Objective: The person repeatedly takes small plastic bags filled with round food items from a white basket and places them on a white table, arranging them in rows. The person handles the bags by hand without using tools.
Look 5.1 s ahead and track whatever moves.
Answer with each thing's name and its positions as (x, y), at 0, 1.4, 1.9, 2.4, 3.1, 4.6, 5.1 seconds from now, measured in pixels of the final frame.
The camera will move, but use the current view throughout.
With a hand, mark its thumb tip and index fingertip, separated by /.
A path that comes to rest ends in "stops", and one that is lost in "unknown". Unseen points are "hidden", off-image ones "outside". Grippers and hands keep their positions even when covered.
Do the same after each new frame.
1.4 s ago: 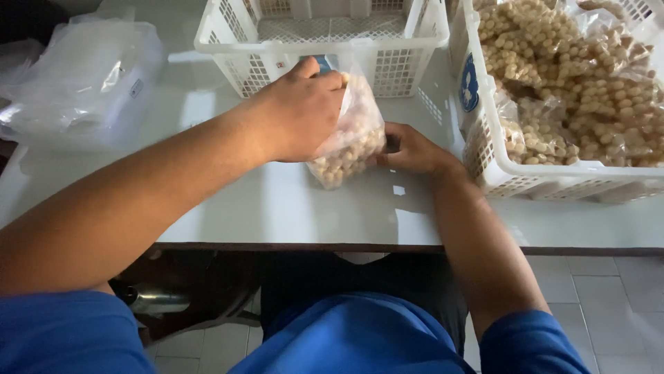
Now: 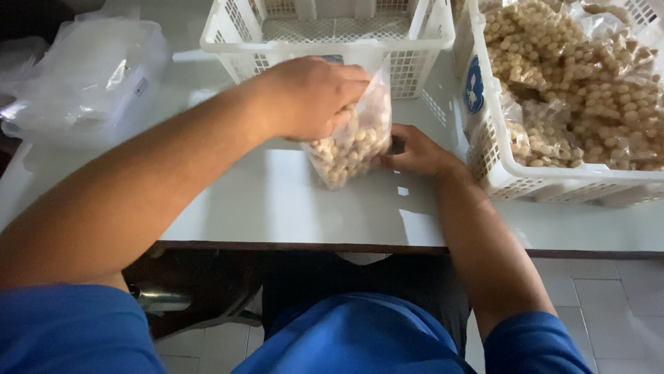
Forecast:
large clear bag of snack packets: (351, 135) (345, 139) (339, 141) (347, 136) (349, 137) (366, 123) (372, 132)
left hand: (343, 112)/(346, 106) (309, 110)/(335, 98) (356, 98)/(365, 97) (346, 155)/(329, 118) (324, 111)/(320, 111) (337, 91)/(325, 108) (327, 85)/(332, 90)
right hand: (373, 163)/(362, 143) (366, 164)/(359, 148) (366, 165)/(358, 145) (368, 164)/(360, 145) (375, 162)/(362, 122) (414, 82)/(394, 85) (416, 81)/(422, 91)

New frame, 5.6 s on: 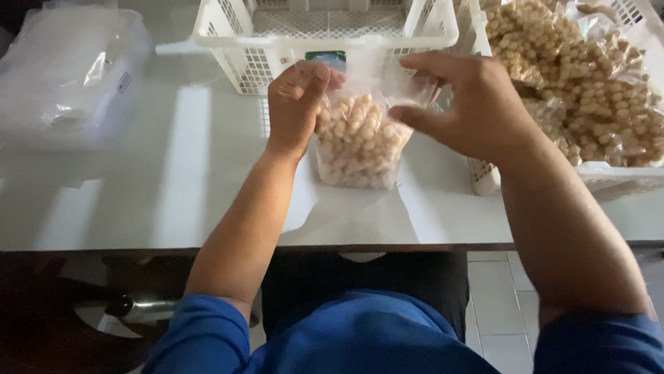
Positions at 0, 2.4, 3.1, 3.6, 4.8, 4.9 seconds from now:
large clear bag of snack packets: (360, 133) (419, 12) stops
small packet of round snacks: hidden hidden (661, 5) (401, 110) (263, 129) (251, 131)
left hand: (325, 67)/(334, 82) (356, 127)/(361, 128) (362, 133)/(366, 133) (364, 128)/(370, 132) (261, 130)/(259, 115) (246, 131)/(242, 112)
right hand: (394, 116)/(405, 59) (636, 50)/outside outside (409, 111)/(404, 102) (373, 140)/(372, 123) (373, 142)/(371, 122)

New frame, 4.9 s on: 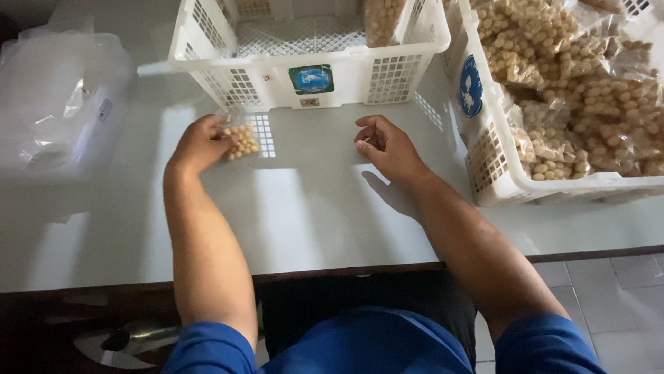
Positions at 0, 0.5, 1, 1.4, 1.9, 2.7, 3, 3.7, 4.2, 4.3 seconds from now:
small packet of round snacks: (240, 139) (242, 138) (250, 134) (255, 132) (261, 131) (253, 139) stops
left hand: (233, 140)/(229, 121) (236, 133)/(235, 127) (247, 127)/(233, 117) (252, 110)/(238, 114) (253, 98)/(247, 98) (345, 128)/(341, 138) (346, 131)/(343, 137) (341, 129)/(336, 134) (351, 129)/(340, 119) (352, 132)/(343, 122)
right hand: (360, 144)/(357, 123) (360, 150)/(355, 132) (472, 52)/(467, 50) (560, 51)/(532, 43) unknown

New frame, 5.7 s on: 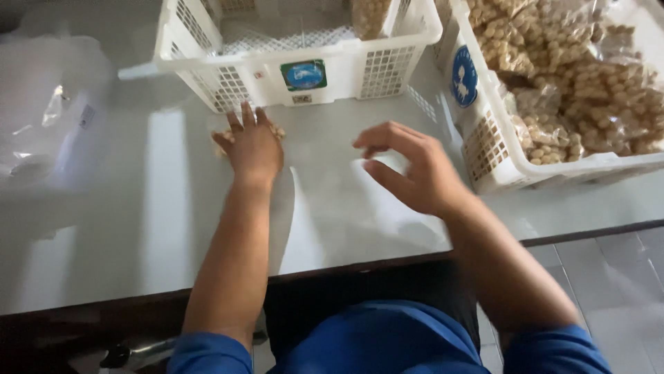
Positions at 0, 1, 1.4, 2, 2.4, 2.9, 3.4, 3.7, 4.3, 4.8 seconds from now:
small packet of round snacks: (272, 133) (259, 138) (254, 140) stops
small packet of round snacks: hidden (633, 47) (401, 123) (348, 132) (348, 138) (348, 137) (350, 143) (349, 147) (339, 141) (357, 134)
left hand: (271, 138)/(260, 112) (291, 122)/(282, 108) (361, 152)/(362, 143) (349, 144)/(343, 146) (344, 138)/(342, 142) (346, 140)/(343, 137) (349, 145)/(343, 146) (349, 144)/(344, 147) (339, 134)/(331, 137) (345, 140)/(335, 130)
right hand: (364, 157)/(357, 139) (610, 48)/(633, 51) (421, 121)/(439, 83) (355, 138)/(365, 121) (347, 142)/(356, 135) (345, 141)/(351, 139) (352, 139)/(352, 143) stops

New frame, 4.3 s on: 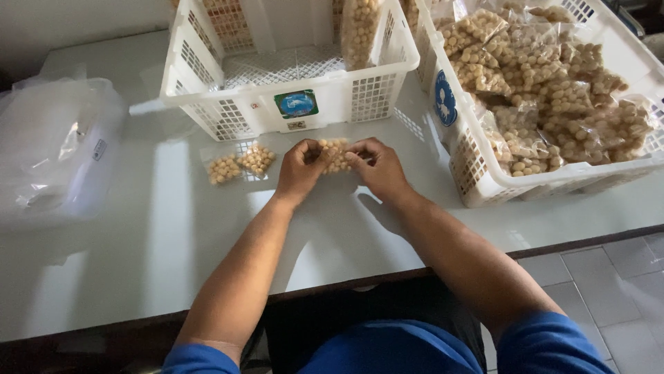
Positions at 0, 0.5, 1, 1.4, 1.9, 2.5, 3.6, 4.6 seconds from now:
small packet of round snacks: (334, 155) (350, 147) (344, 153) (322, 157) (305, 149) (293, 146) (275, 161) (275, 161)
left hand: (333, 149)/(327, 152) (339, 153)/(329, 145) (334, 157)/(324, 137) (318, 156)/(316, 143) (267, 153)/(267, 145) (232, 149)/(225, 142) (287, 155)/(278, 144) (287, 146)/(287, 136)
right hand: (346, 153)/(349, 151) (346, 153)/(348, 153) (343, 158)/(353, 132) (342, 163)/(346, 141) (334, 174)/(329, 154) (299, 186)/(294, 151) (360, 149)/(352, 131) (501, 84)/(511, 86)

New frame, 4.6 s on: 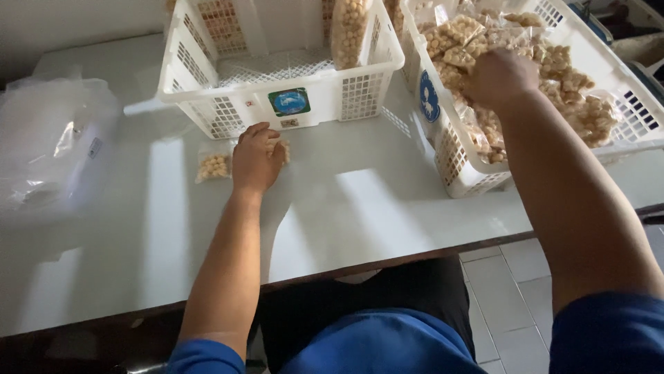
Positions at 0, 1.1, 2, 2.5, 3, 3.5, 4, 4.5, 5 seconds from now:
small packet of round snacks: hidden (321, 147) (323, 151) (317, 149) (311, 163) (303, 153) stops
left hand: (279, 145)/(278, 136) (320, 155)/(316, 154) (322, 160)/(317, 159) (325, 158)/(318, 164) (306, 157)/(295, 149) (303, 168)/(306, 161) (329, 177)/(321, 155) (328, 177)/(322, 154) (335, 175)/(336, 155)
right hand: (480, 85)/(490, 86) (333, 151)/(337, 136) (328, 159)/(331, 152) (329, 159)/(331, 140) (324, 165)/(324, 158) (320, 173)/(313, 159) (383, 147)/(372, 136) (487, 89)/(500, 100) (517, 29)/(541, 5)

